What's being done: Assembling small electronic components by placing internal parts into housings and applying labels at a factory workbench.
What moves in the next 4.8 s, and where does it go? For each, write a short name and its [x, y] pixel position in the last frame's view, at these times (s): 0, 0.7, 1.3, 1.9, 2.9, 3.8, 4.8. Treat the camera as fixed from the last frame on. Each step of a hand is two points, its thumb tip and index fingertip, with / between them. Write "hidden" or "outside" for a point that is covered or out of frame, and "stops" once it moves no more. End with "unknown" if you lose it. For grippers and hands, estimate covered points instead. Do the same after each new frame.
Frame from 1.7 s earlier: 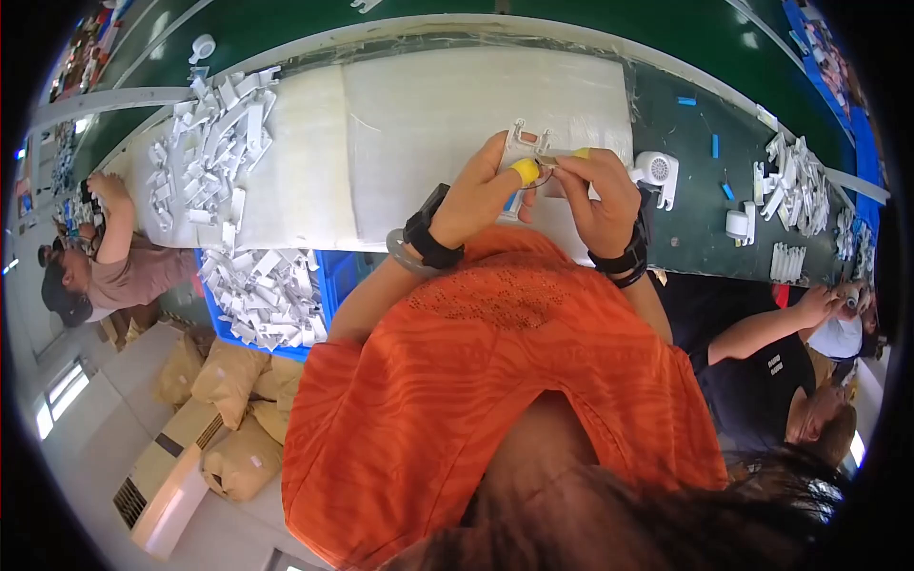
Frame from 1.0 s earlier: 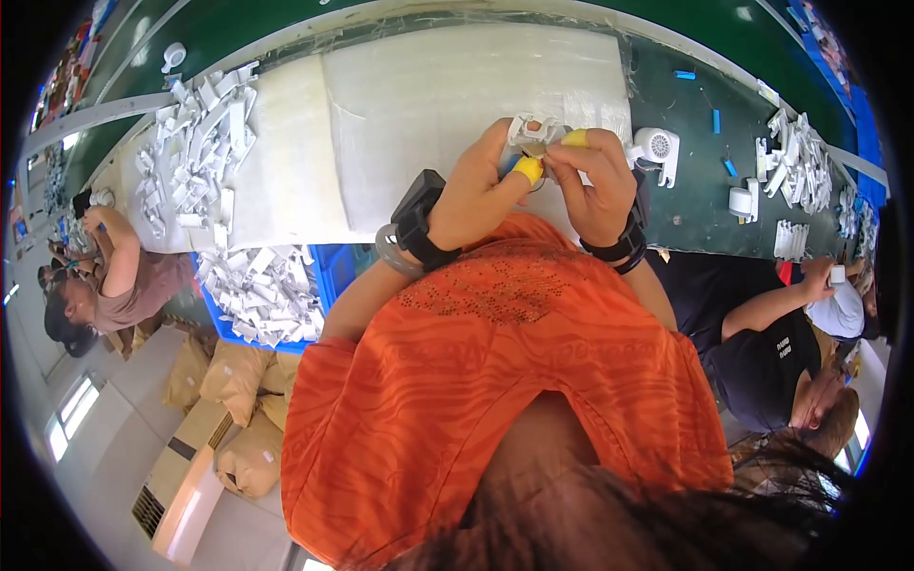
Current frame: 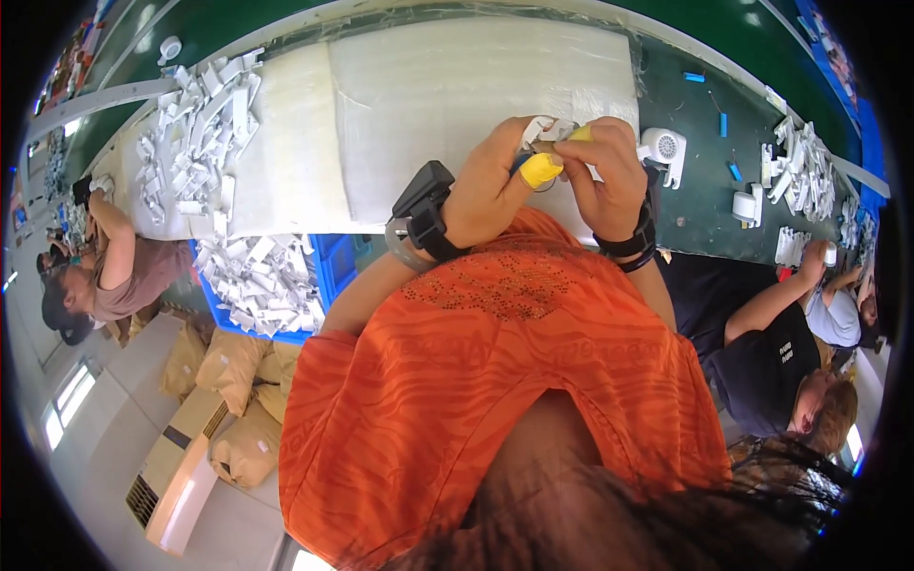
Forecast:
white mini fan assembly with blue battery: [543, 138] [560, 110] [571, 98] [566, 119] [557, 58] outside outside
white mini fan assembly with blue battery: [663, 150] [663, 150] [663, 150] [663, 150] [663, 150] [654, 140] [536, 149]
left hand: [546, 159]/[550, 123] [547, 153]/[551, 130] [549, 154]/[561, 133] [537, 173]/[559, 132] [498, 56]/[520, 63] [500, 131]/[514, 133] [531, 170]/[530, 144]
right hand: [563, 158]/[565, 145] [560, 160]/[561, 148] [564, 163]/[562, 148] [566, 170]/[563, 157] [575, 140]/[586, 112] [634, 157]/[669, 144] [549, 141]/[547, 130]

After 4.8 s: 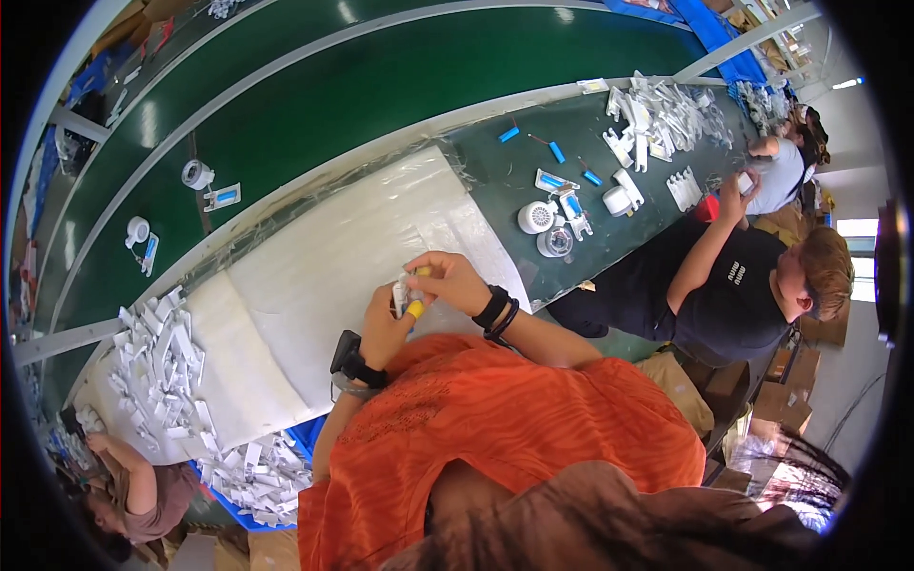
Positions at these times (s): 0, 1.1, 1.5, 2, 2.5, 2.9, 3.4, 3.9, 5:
white mini fan assembly with blue battery: [406, 293] [367, 296] [385, 301] [395, 290] [403, 291] [406, 289] [410, 288] [412, 287] [204, 177]
white mini fan assembly with blue battery: hidden hidden hidden hidden hidden [550, 210] [550, 210] [550, 210] [581, 207]
left hand: [415, 308]/[405, 287] [363, 285]/[377, 269] [383, 296]/[391, 273] [393, 319]/[400, 278] [400, 317]/[407, 279] [411, 308]/[407, 278] [409, 297]/[412, 278] [413, 298]/[417, 277] [268, 205]/[264, 195]
right hand: [413, 280]/[409, 271] [405, 293]/[418, 287] [411, 296]/[409, 289] [418, 302]/[412, 295] [422, 302]/[417, 295] [424, 301]/[417, 293] [424, 301]/[421, 292] [427, 297]/[420, 290] [566, 179]/[582, 178]

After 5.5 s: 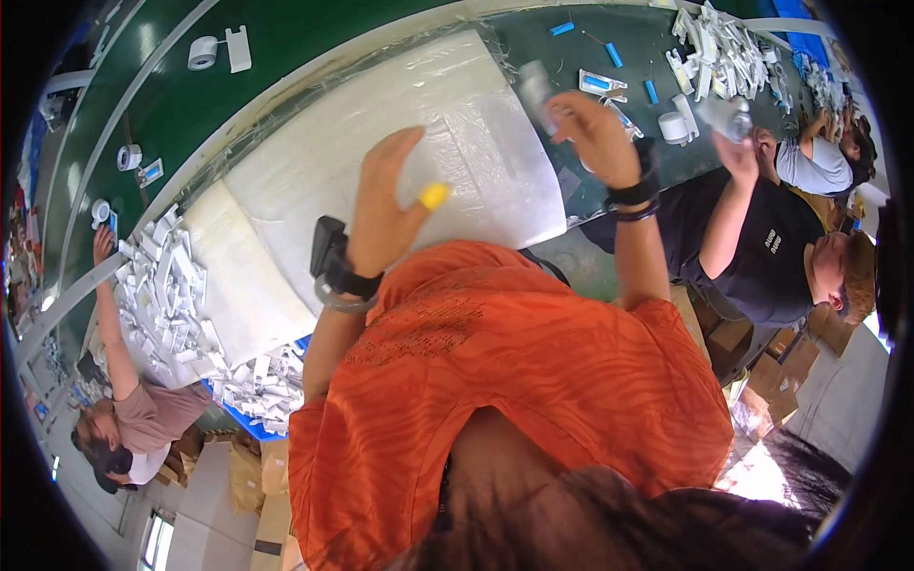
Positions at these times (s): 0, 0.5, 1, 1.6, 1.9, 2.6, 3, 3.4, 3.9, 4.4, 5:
white mini fan assembly with blue battery: [540, 94] [413, 196] [413, 203] [452, 189] [518, 172] [714, 112] [694, 125] hidden hidden hidden hidden
white mini fan assembly with blue battery: hidden [615, 89] [615, 89] [615, 89] [615, 89] [615, 89] [615, 89] [608, 89] [461, 221] [445, 220] [456, 227]
left hand: [432, 186]/[421, 132] [394, 195]/[403, 159] [377, 177]/[410, 161] [398, 165]/[418, 163] [441, 169]/[450, 154] [437, 192]/[448, 187] [446, 193]/[459, 189] [428, 202]/[442, 197] [420, 187]/[374, 144] [413, 215]/[408, 189] [417, 229]/[419, 217]
right hand: [557, 119]/[550, 108] [475, 192]/[476, 169] [495, 166]/[496, 151] [483, 175]/[463, 162] [535, 159]/[492, 139] [694, 123]/[715, 114] [631, 85]/[637, 82] [588, 90]/[611, 76] [484, 202]/[471, 190] [440, 211]/[436, 205] [452, 226]/[456, 225]

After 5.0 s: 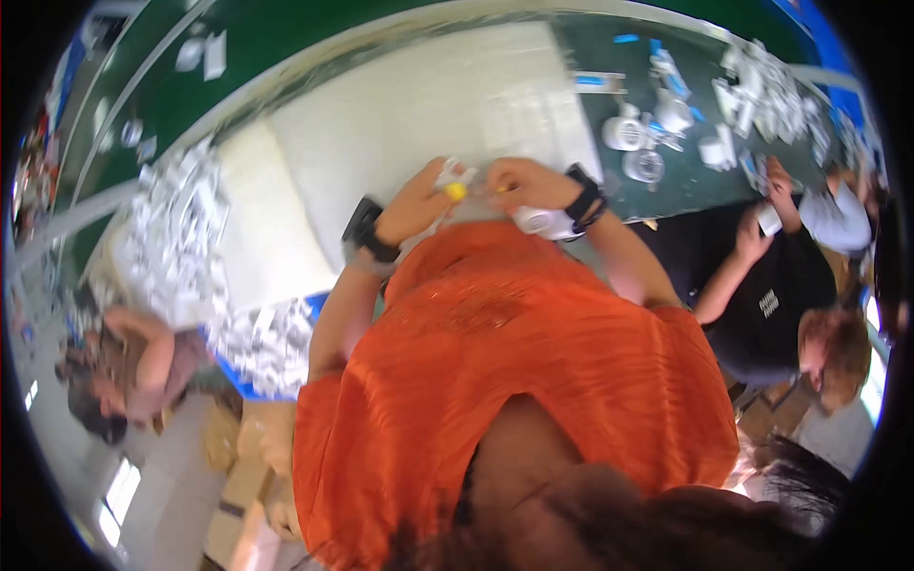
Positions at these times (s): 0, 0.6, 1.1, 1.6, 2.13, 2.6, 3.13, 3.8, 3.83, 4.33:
white mini fan assembly with blue battery: [500, 200] [509, 202] [510, 202] [482, 184] [488, 183] [491, 185] [493, 186] [488, 187] stops
left hand: [457, 199]/[460, 190] [456, 157]/[460, 156] [450, 173]/[457, 162] [453, 176]/[464, 161] [484, 197]/[491, 165] [491, 206]/[503, 169] [492, 205]/[502, 162] [500, 196]/[504, 156] stops
right hand: [492, 201]/[496, 202] [483, 189]/[487, 202] [488, 207]/[484, 205] [502, 173]/[501, 167] [511, 194]/[511, 184] [513, 193]/[513, 186] stops

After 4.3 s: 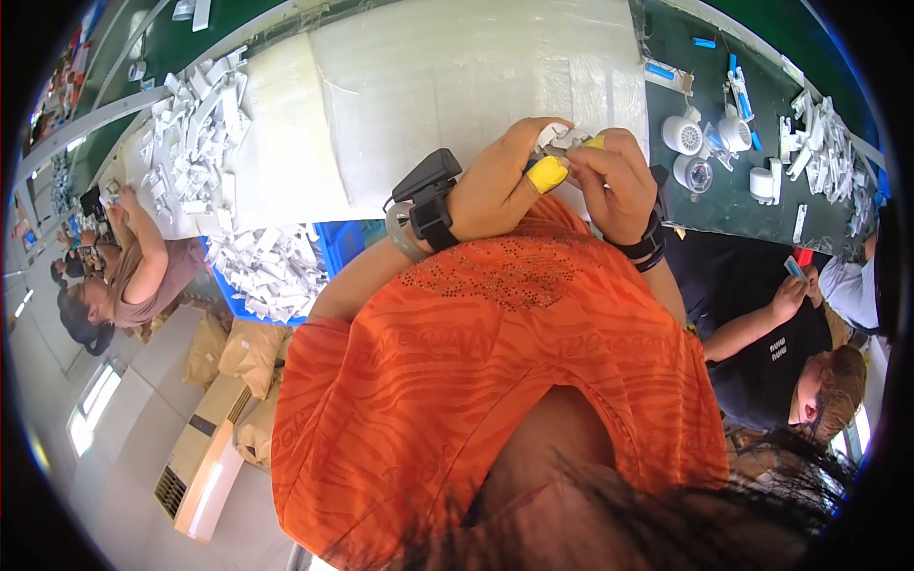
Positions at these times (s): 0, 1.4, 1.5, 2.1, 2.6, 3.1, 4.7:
white mini fan assembly with blue battery: [558, 141] outside stops
white mini fan assembly with blue battery: [681, 133] [662, 113] [639, 92] [534, 127] [570, 110] [574, 116] [583, 132]
left hand: [551, 164]/[568, 127] [528, 84]/[539, 51] [561, 96]/[584, 35] [516, 143]/[538, 108] [553, 116]/[570, 95] [554, 140]/[580, 107] [561, 138]/[567, 130]
right hand: [572, 164]/[575, 156] [665, 97]/[668, 97] [647, 110]/[649, 104] [560, 168]/[562, 162] [591, 130]/[600, 120] [579, 142]/[587, 130] [573, 152]/[582, 148]

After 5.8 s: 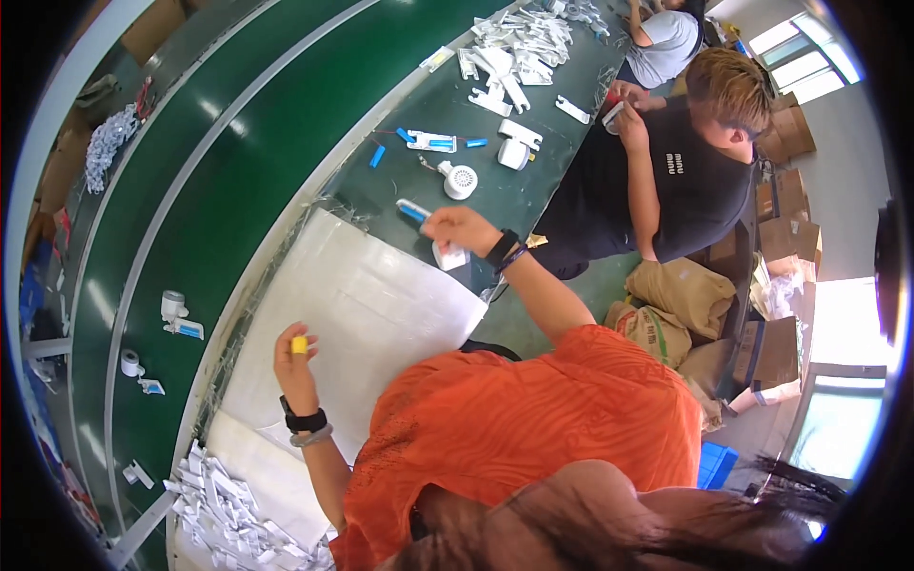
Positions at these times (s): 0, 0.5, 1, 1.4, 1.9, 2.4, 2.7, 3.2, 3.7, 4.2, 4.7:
white mini fan assembly with blue battery: hidden hidden hidden [424, 255] [424, 255] [424, 255] [424, 255] [424, 255] [424, 255] [424, 255] [412, 271]
white mini fan assembly with blue battery: [437, 238] [395, 373] [359, 350] [347, 349] [342, 348] [346, 349] [346, 349] [344, 352] [344, 356] [276, 333] [169, 308]
left hand: [301, 342]/[300, 324] [395, 385]/[394, 359] [357, 353]/[356, 336] [342, 340]/[348, 322] [359, 354]/[355, 327] [363, 358]/[363, 334] [363, 359]/[364, 338] [365, 360]/[365, 334] [367, 351]/[365, 335] [240, 334]/[257, 315] [339, 332]/[309, 297]
right hand: [428, 232]/[427, 235] [393, 371]/[384, 361] [385, 331]/[379, 329] [381, 323]/[372, 316] [380, 337]/[370, 336] [381, 338]/[371, 336] [381, 337]/[371, 334] [383, 335]/[374, 333] [385, 339]/[377, 336] [433, 238]/[427, 220] [429, 257]/[429, 253]

